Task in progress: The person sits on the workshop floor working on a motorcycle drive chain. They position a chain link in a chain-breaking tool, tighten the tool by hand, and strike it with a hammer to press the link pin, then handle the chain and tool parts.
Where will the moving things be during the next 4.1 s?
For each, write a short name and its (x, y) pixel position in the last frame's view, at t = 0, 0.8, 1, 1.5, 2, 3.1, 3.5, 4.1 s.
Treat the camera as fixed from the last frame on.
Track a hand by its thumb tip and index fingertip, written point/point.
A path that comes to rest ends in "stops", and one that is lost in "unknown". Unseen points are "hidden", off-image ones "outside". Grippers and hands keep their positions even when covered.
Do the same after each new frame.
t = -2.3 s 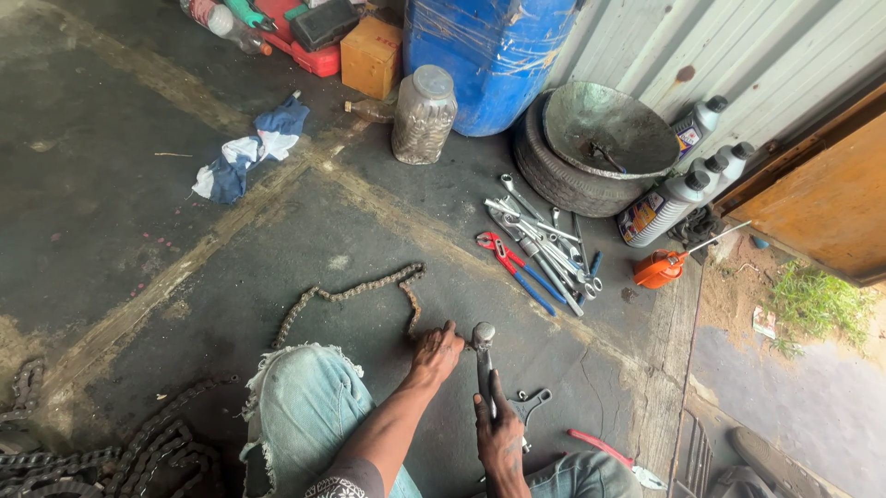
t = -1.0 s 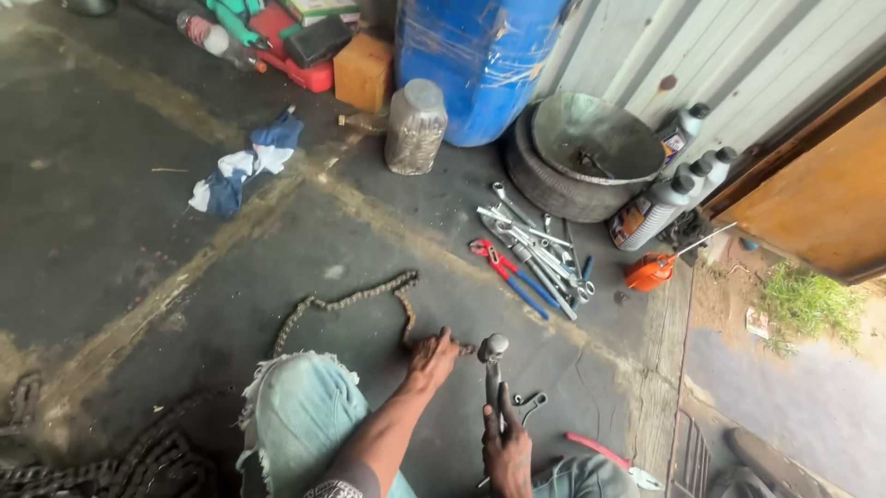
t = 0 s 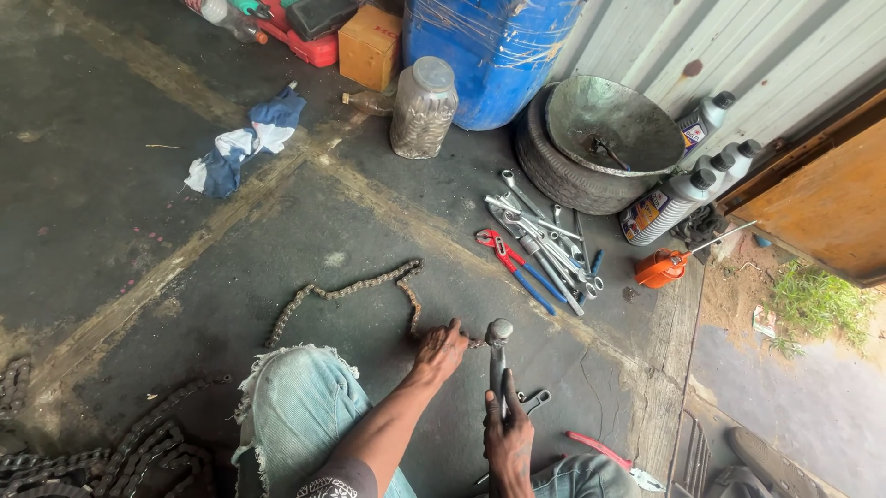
right hand: (488, 395)/(512, 373) (489, 396)/(511, 375) (488, 395)/(511, 374) (484, 392)/(505, 371) (485, 395)/(504, 372) (506, 401)/(527, 383) (489, 397)/(511, 374) (486, 392)/(507, 370)

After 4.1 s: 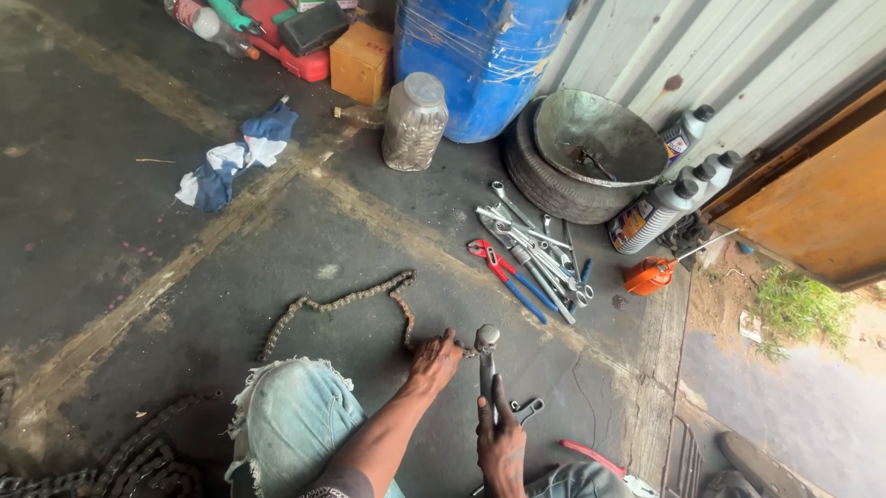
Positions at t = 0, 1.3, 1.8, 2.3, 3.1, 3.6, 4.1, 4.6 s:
small sledge hammer: (487, 375) (556, 365) (558, 382) stops
metal chain-breaker tool: hidden (508, 431) (508, 431) (507, 427) (505, 420) (505, 419) (505, 418) (529, 391)
left hand: (449, 357)/(451, 352) (454, 345)/(446, 340) (451, 350)/(452, 341) (454, 352)/(454, 342) (458, 362)/(470, 345) (464, 358)/(466, 343) (467, 359)/(468, 344) (507, 406)/(525, 382)
right hand: (480, 402)/(500, 379) (547, 382)/(567, 362) (496, 366)/(507, 335) (470, 362)/(473, 347) (496, 425)/(519, 396) (495, 441)/(521, 408) (491, 434)/(513, 406) (537, 403)/(526, 387)

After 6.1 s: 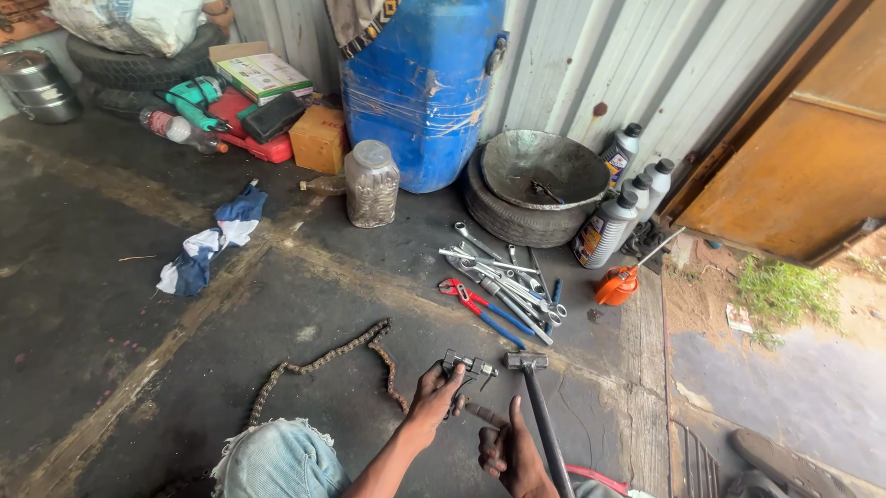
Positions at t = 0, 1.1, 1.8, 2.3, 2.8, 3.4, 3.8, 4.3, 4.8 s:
metal chain-breaker tool: (462, 365) (468, 377) (466, 373) (475, 386) (476, 390) (468, 376) (462, 374) (490, 396) (474, 386)
left hand: (462, 367)/(463, 378) (469, 377)/(468, 385) (468, 376)/(467, 384) (483, 392)/(476, 400) (490, 408)/(478, 405) (481, 390)/(473, 387) (475, 386)/(463, 391) (496, 404)/(492, 407) (488, 401)/(475, 403)
right hand: (518, 396)/(466, 410) (536, 393)/(482, 401) (527, 401)/(463, 422) (583, 397)/(523, 377) (593, 396)/(532, 375) (560, 414)/(509, 410) (480, 439)/(466, 427) (505, 413)/(491, 420) (585, 403)/(523, 406)

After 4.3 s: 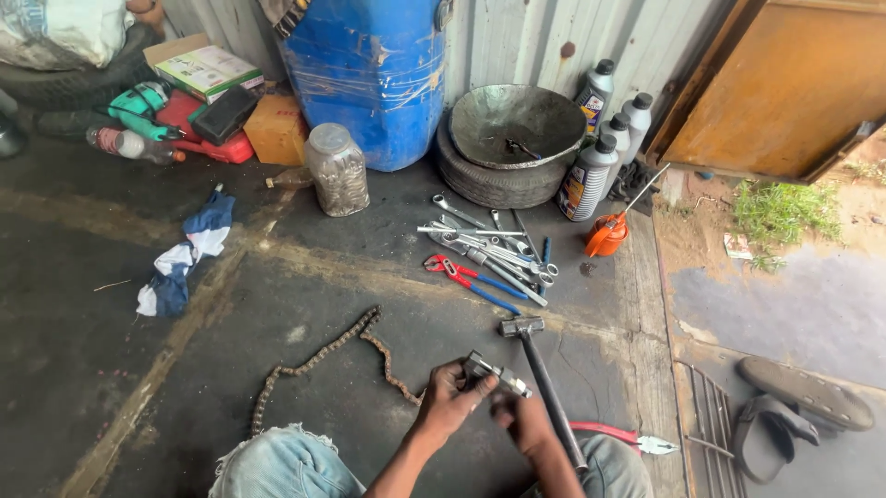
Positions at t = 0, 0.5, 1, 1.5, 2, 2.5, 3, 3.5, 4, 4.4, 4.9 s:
metal chain-breaker tool: (483, 369) (468, 360) (457, 350) (456, 352) (470, 363) (458, 354) (467, 362) (459, 358) stops
left hand: (489, 377)/(487, 379) (484, 373)/(472, 377) (468, 358)/(466, 366) (470, 362)/(463, 368) (480, 374)/(472, 380) (464, 354)/(464, 366) (477, 367)/(473, 377) (468, 359)/(463, 371) stops
right hand: (506, 381)/(493, 389) (581, 361)/(519, 373) (545, 358)/(486, 370) (570, 366)/(498, 387) (581, 355)/(512, 353) (526, 379)/(468, 421) (591, 365)/(529, 355) (493, 406)/(481, 388) (556, 411)/(500, 384) (526, 380)/(490, 372) (521, 419)/(469, 409)

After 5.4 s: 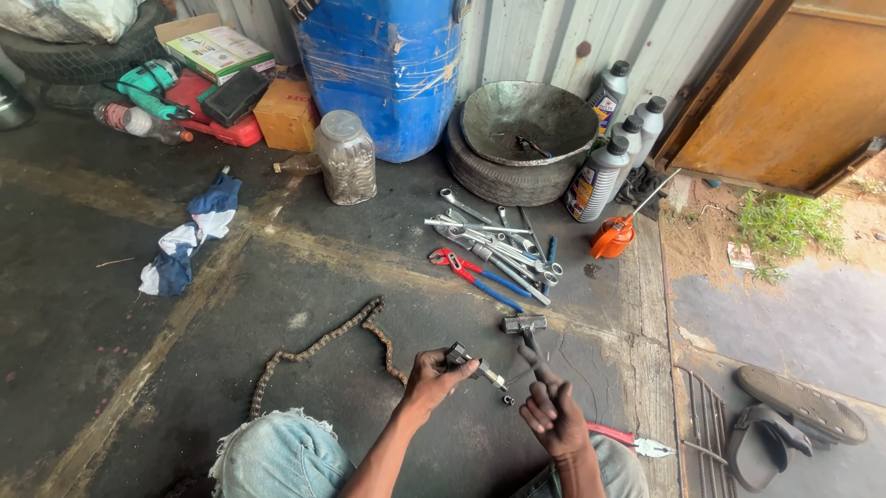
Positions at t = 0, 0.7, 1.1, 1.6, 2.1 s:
metal chain-breaker tool: (465, 360) (465, 357) (455, 349) (478, 370) (492, 373)
left hand: (476, 366)/(467, 375) (476, 364)/(469, 372) (465, 352)/(459, 363) (489, 382)/(480, 382) (492, 395)/(479, 371)
right hand: (570, 382)/(522, 356) (571, 385)/(522, 356) (503, 403)/(472, 388) (510, 378)/(496, 385) (517, 368)/(505, 358)

